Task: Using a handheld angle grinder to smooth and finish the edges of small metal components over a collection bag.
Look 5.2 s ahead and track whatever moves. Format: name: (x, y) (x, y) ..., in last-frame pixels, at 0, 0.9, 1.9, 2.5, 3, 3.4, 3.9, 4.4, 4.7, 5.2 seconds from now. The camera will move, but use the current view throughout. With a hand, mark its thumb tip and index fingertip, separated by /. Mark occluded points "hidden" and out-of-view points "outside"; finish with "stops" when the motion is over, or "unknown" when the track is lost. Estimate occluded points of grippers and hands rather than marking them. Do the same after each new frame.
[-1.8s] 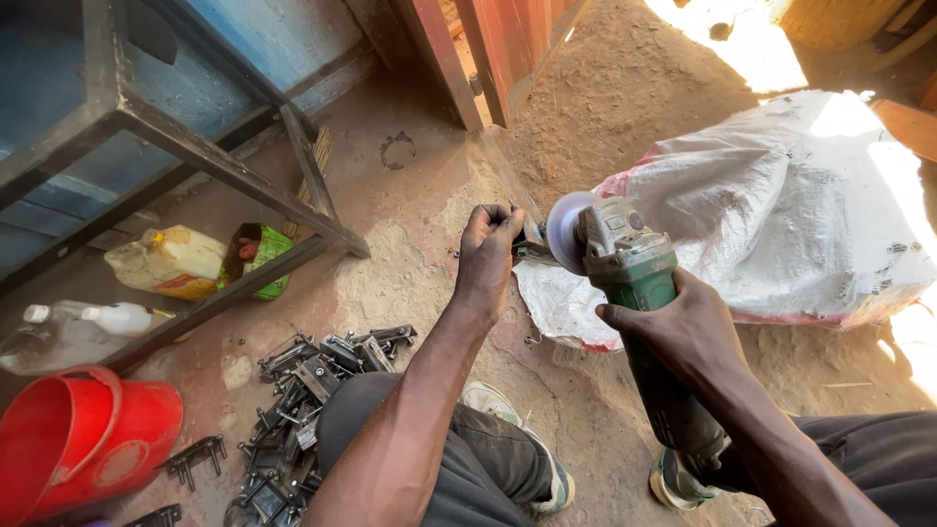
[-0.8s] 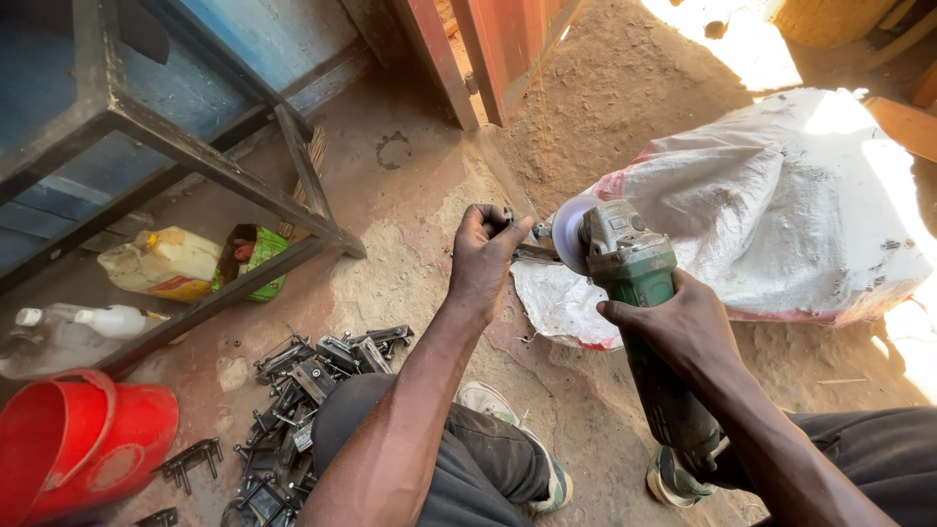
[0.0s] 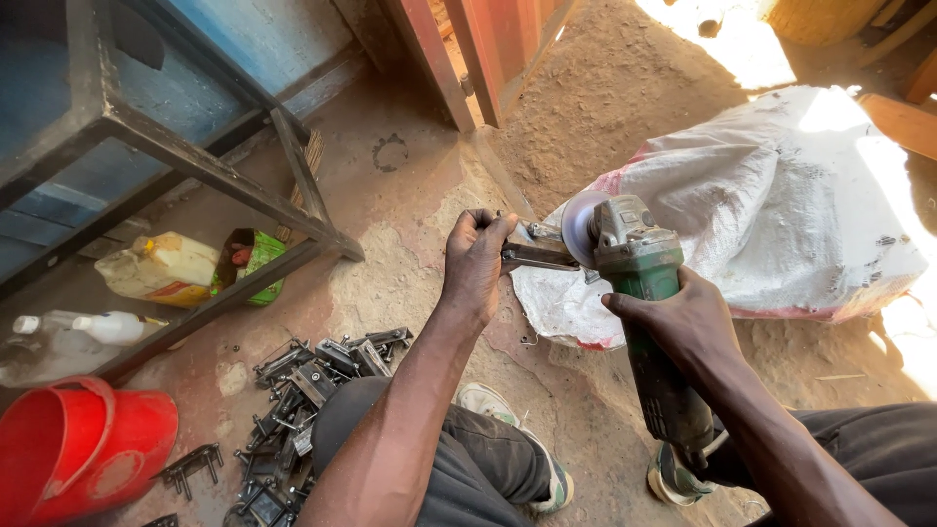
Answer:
left hand: (516, 218)/(494, 222) (500, 210)/(484, 217) (499, 209)/(483, 216) (488, 201)/(473, 212) (494, 199)/(478, 210) (512, 205)/(497, 216) (489, 198)/(471, 208) (487, 199)/(470, 209) (486, 202)/(470, 212) (477, 200)/(463, 208)

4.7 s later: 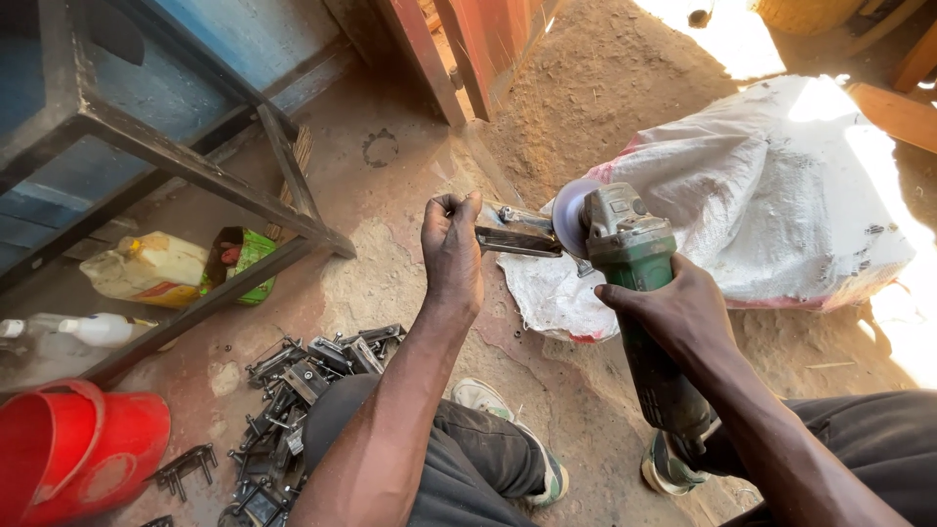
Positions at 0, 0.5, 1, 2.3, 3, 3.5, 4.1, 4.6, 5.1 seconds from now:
left hand: (474, 195)/(457, 206) (464, 194)/(451, 202) (467, 193)/(452, 204) (466, 199)/(450, 211) (454, 186)/(435, 196) (466, 198)/(445, 197) (468, 200)/(447, 199) (449, 198)/(431, 199) (453, 198)/(433, 200)

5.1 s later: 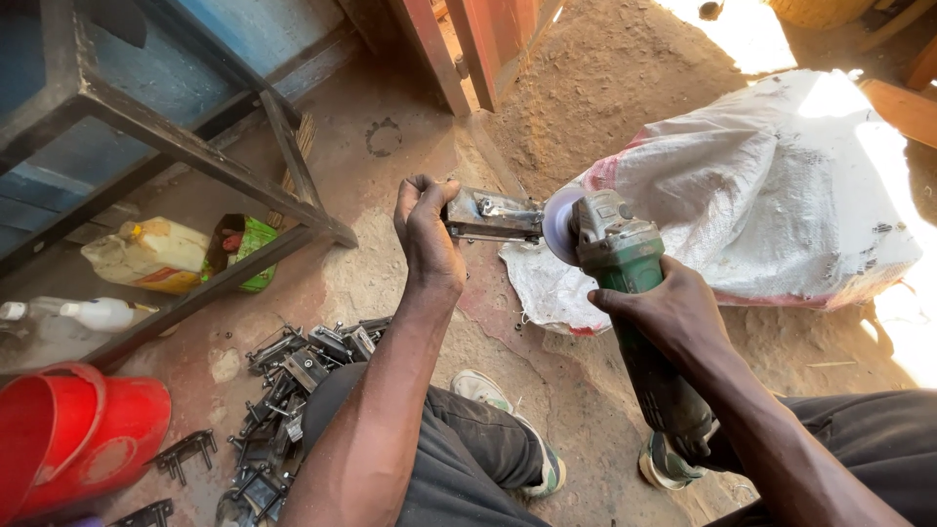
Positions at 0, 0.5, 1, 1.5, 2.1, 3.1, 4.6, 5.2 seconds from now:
left hand: (456, 187)/(436, 188) (457, 190)/(437, 191) (456, 192)/(436, 193) (463, 191)/(442, 191) (507, 222)/(484, 167) (507, 212)/(482, 194) (527, 247)/(514, 238) (532, 270)/(530, 243)
right hand: (586, 293)/(628, 287) (585, 299)/(623, 291) (588, 299)/(629, 290) (598, 285)/(632, 280) (611, 284)/(649, 281) (615, 273)/(644, 282) (621, 272)/(653, 276) (610, 286)/(653, 275)

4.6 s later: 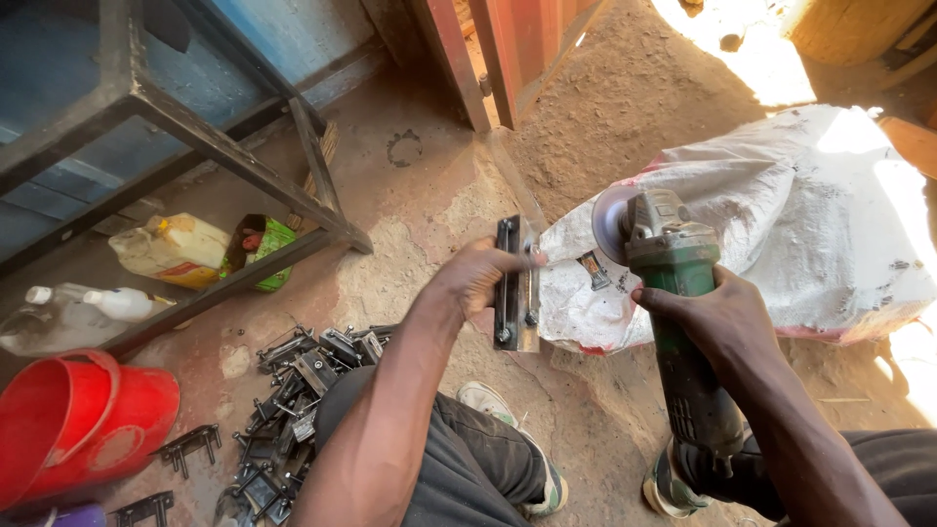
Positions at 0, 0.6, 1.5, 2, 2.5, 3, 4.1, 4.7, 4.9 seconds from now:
left hand: (545, 261)/(531, 252) (547, 284)/(546, 258) (564, 295)/(565, 275) (568, 293)/(566, 274) (573, 297)/(569, 278) (573, 300)/(569, 276) (568, 282)/(564, 259) (566, 278)/(563, 253) (566, 279)/(562, 251)
right hand: (636, 291)/(667, 297) (624, 304)/(667, 296) (611, 302)/(663, 281) (607, 312)/(662, 274) (612, 307)/(667, 263) (607, 314)/(658, 274) (608, 313)/(666, 281) (611, 313)/(667, 277) (616, 305)/(674, 273)

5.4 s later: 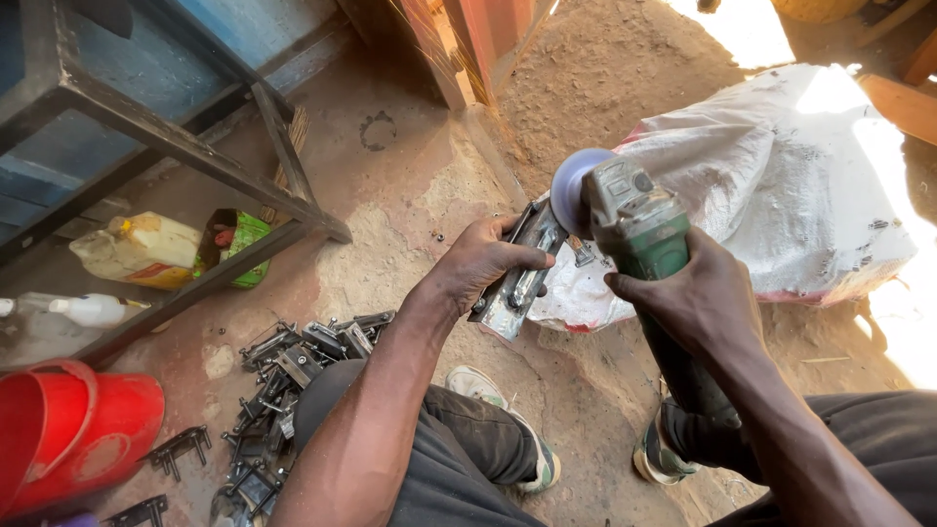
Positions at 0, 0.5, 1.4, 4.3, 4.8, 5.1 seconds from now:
left hand: (549, 266)/(545, 240) (554, 269)/(550, 236) (541, 275)/(537, 231) (777, 217)/(756, 203) (707, 285)/(703, 274) (678, 273)/(650, 240)
right hand: (598, 283)/(653, 251) (597, 281)/(650, 261) (601, 277)/(653, 265) (780, 309)/(803, 313) (759, 291)/(800, 285) (761, 291)/(806, 288)

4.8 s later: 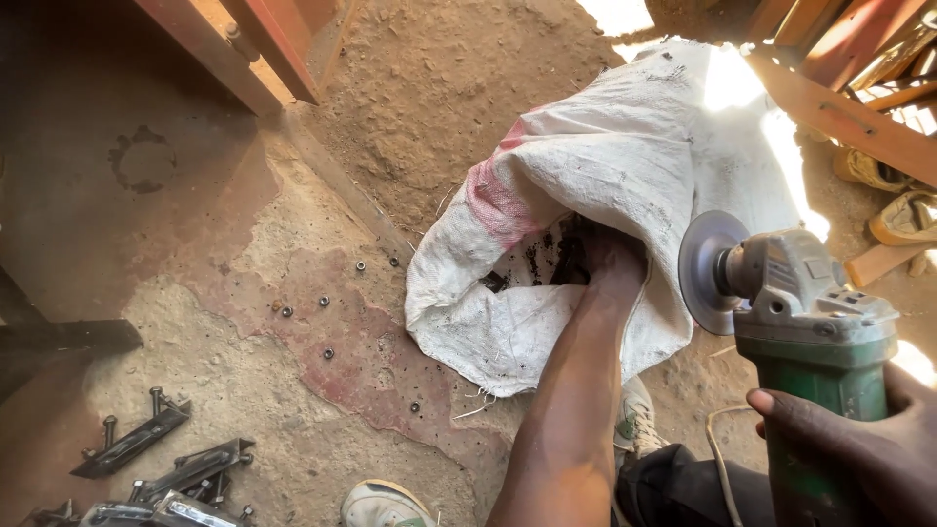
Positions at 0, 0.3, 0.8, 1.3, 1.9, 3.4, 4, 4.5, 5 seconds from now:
metal bracket with bolts: hidden hidden (514, 264) (501, 296) (286, 517) (403, 360) (409, 348) (412, 354) (411, 359)
left hand: (610, 285)/(602, 271) (585, 286)/(548, 249) (544, 274)/(521, 277) (533, 318)/(509, 284) outside/(313, 494) (370, 396)/(404, 321) (382, 369)/(406, 320) (386, 368)/(413, 342) (377, 391)/(409, 349)
right hand: (749, 395)/(785, 370) (752, 397)/(791, 371) (731, 398)/(765, 377) (732, 478)/(742, 398) outside/(687, 487) outside/(595, 476) outside/(596, 473) outside/(598, 473) outside/(609, 469)

